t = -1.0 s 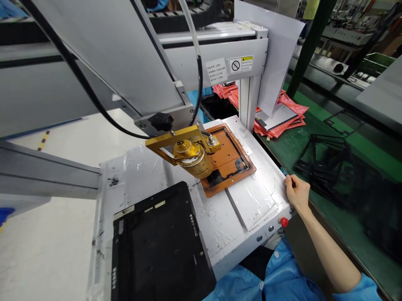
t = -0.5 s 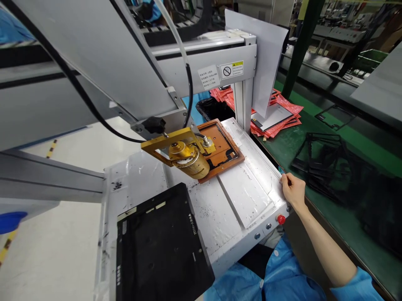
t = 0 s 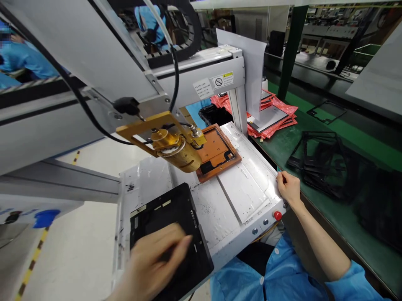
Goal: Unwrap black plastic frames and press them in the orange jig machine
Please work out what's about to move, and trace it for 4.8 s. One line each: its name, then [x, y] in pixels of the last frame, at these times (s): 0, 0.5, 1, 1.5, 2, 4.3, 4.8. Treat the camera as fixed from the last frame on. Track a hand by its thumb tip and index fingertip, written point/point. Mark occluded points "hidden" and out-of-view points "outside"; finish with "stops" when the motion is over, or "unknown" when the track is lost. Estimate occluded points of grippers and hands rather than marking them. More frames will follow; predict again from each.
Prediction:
orange hinged jig lid: [215, 153] [215, 153] [236, 203] [212, 227] [194, 224] hidden hidden
black plastic frame: [215, 155] [215, 155] [215, 155] [215, 155] [256, 196] [389, 159] [397, 147]
left hand: [182, 238]/[171, 260] [248, 169]/[248, 163] [262, 177]/[256, 176] [241, 159]/[229, 189] [200, 178]/[202, 186] unknown
right hand: [279, 173]/[280, 183] [280, 173]/[280, 182] [284, 169]/[281, 177] [250, 228]/[247, 223] [285, 233]/[274, 235] [377, 162]/[379, 163] [325, 166]/[322, 164]

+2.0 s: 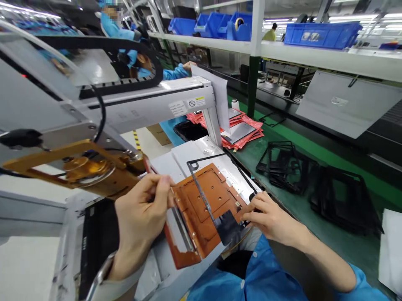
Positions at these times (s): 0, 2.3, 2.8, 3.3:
black plastic frame: [225, 194] [323, 157] [327, 149] [327, 149]
black plastic frame: hidden hidden [279, 162] [246, 167]
right hand: [248, 219]/[239, 222] [317, 160]/[319, 161] [285, 167]/[283, 165] [257, 191]/[250, 191]

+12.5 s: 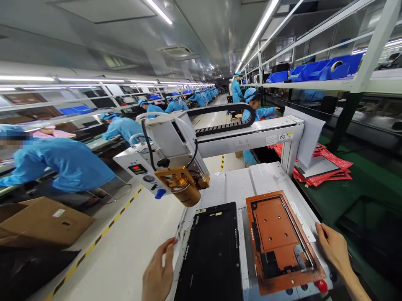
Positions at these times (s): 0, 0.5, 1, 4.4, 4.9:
black hinged jig lid: [210, 253] [210, 253] [210, 256] hidden [220, 219]
left hand: [172, 245]/[176, 241] [242, 240]/[241, 241] [208, 205]/[198, 221] unknown
right hand: [315, 226]/[322, 239] [302, 250]/[313, 270] outside/[205, 293] outside [400, 259]/[394, 258]

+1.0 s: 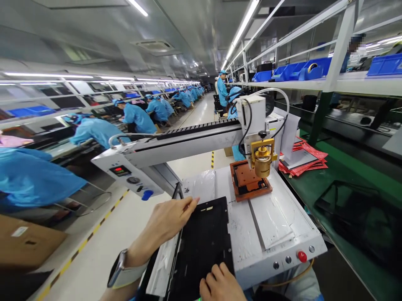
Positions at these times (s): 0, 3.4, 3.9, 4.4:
black hinged jig lid: [202, 247] hidden [210, 213] [134, 260]
black plastic frame: hidden hidden [348, 207] [205, 244]
right hand: [197, 293]/[199, 280] outside [359, 225]/[355, 225] [215, 292]/[217, 287]

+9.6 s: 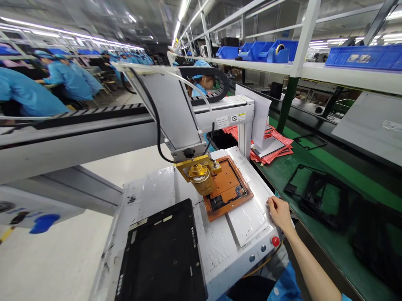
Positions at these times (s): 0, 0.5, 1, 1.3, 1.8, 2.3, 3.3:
orange hinged jig lid: [226, 186] [226, 186] [226, 186] [226, 186] [226, 186] [247, 242] [229, 231]
black plastic frame: [226, 188] [226, 188] [226, 188] [226, 188] [226, 188] [226, 188] [250, 223]
right hand: [269, 198]/[268, 206] [269, 198]/[267, 206] [270, 197]/[267, 206] [270, 197]/[268, 206] [273, 196]/[269, 204] [267, 224]/[264, 223] [298, 280]/[289, 279]

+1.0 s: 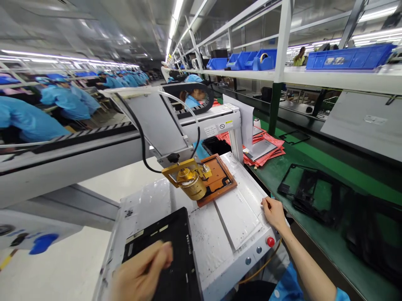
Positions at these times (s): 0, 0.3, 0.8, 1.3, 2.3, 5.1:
orange hinged jig lid: [212, 179] [212, 179] [212, 179] [227, 240] [209, 231] hidden
black plastic frame: [213, 180] [213, 180] [213, 180] [213, 180] [245, 228] [369, 179]
left hand: [179, 243]/[171, 267] [234, 218]/[228, 229] [242, 188]/[241, 186] [249, 184]/[241, 195] [219, 200]/[206, 177] unknown
right hand: [263, 199]/[262, 207] [264, 199]/[263, 207] [266, 197]/[263, 205] [260, 225]/[257, 224] [281, 274]/[273, 273] [373, 184]/[369, 183]

